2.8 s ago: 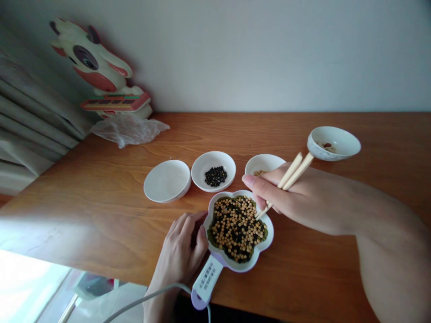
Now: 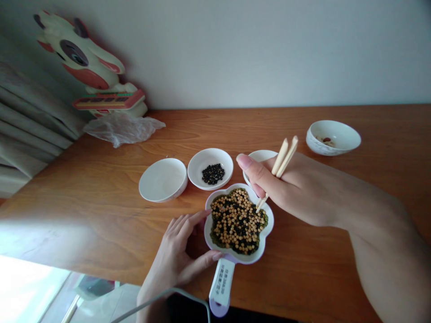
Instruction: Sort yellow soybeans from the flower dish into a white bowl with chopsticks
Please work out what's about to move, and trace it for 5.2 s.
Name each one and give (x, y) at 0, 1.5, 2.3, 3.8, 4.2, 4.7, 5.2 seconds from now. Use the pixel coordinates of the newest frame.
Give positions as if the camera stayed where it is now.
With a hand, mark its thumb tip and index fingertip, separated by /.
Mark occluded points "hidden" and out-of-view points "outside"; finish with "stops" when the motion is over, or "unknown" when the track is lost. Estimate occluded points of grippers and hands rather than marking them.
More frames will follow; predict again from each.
pair of wooden chopsticks: (276, 175) (267, 182) hidden (285, 168) (307, 154) (332, 137) (330, 150)
right hand: (240, 163)/(268, 197) (234, 173)/(271, 202) unknown

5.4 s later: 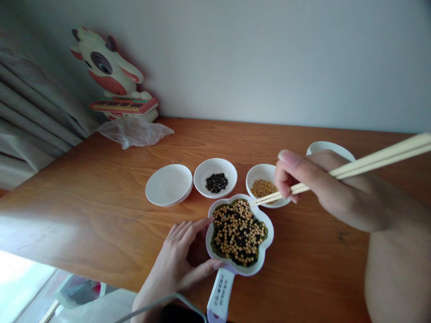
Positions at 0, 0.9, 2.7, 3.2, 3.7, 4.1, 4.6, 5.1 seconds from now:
pair of wooden chopsticks: (327, 178) (285, 187) (295, 185) (320, 174) (310, 182) (299, 189) (277, 189) (272, 189)
right hand: (283, 161)/(292, 199) (249, 182)/(266, 201) (285, 158)/(284, 196) (304, 149)/(304, 179) unknown

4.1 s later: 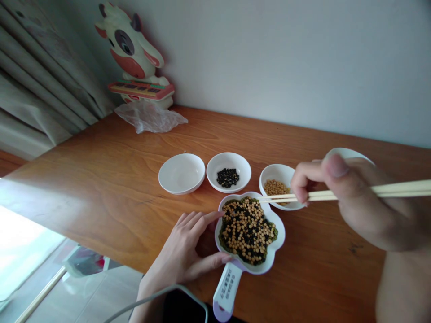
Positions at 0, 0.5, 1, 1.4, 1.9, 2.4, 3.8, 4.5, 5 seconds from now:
pair of wooden chopsticks: (333, 195) (303, 191) (295, 191) (293, 193) (291, 194) (292, 192) (354, 170) (297, 196) (293, 193)
right hand: (328, 164)/(307, 203) (268, 176)/(275, 205) (262, 177)/(271, 204) (259, 178)/(271, 205) (257, 181)/(271, 205) (260, 177)/(271, 203) (321, 150)/(318, 179) (261, 182)/(273, 209) (258, 181)/(270, 207)

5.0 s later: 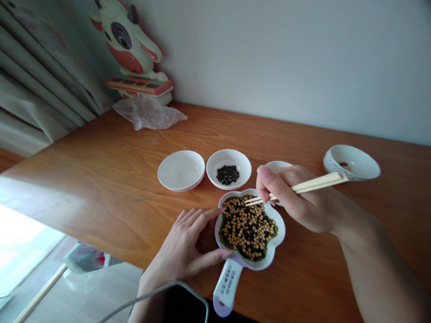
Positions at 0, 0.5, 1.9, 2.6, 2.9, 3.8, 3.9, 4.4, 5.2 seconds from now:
pair of wooden chopsticks: (294, 189) (289, 192) (341, 180) (297, 189) (296, 189) (296, 189) (296, 190) (296, 189) (347, 176)
right hand: (259, 177)/(271, 204) (256, 175)/(266, 204) (339, 133)/(320, 193) (263, 174)/(274, 204) (264, 172)/(273, 204) (262, 172)/(270, 202) (262, 172)/(271, 203) (263, 171)/(272, 202) (363, 129)/(326, 185)

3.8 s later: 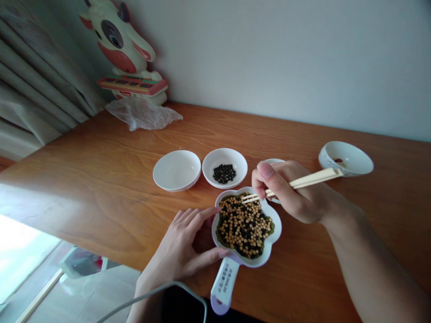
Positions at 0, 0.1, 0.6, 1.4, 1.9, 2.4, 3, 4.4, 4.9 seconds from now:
pair of wooden chopsticks: (290, 186) (290, 187) (290, 186) (338, 172) (318, 167) (369, 157) (302, 180) (305, 180) (373, 164)
right hand: (256, 170)/(265, 200) (256, 170)/(266, 200) (257, 169)/(268, 199) (352, 124)/(319, 182) (287, 151)/(297, 183) (344, 122)/(315, 176) (270, 163)/(277, 197) (273, 160)/(280, 198) (357, 121)/(322, 178)

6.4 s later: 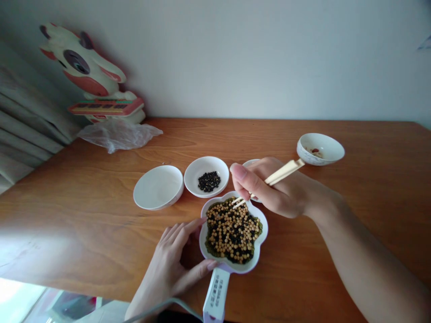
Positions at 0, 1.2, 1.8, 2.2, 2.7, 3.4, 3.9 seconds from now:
pair of wooden chopsticks: (268, 182) (265, 184) (310, 156) (284, 162) (313, 159) (254, 194) (276, 181)
right hand: (232, 172)/(250, 201) (231, 173)/(246, 200) (274, 136)/(279, 172) (256, 145)/(266, 176) (285, 126)/(278, 179) (221, 188)/(237, 211) (242, 165)/(253, 202)

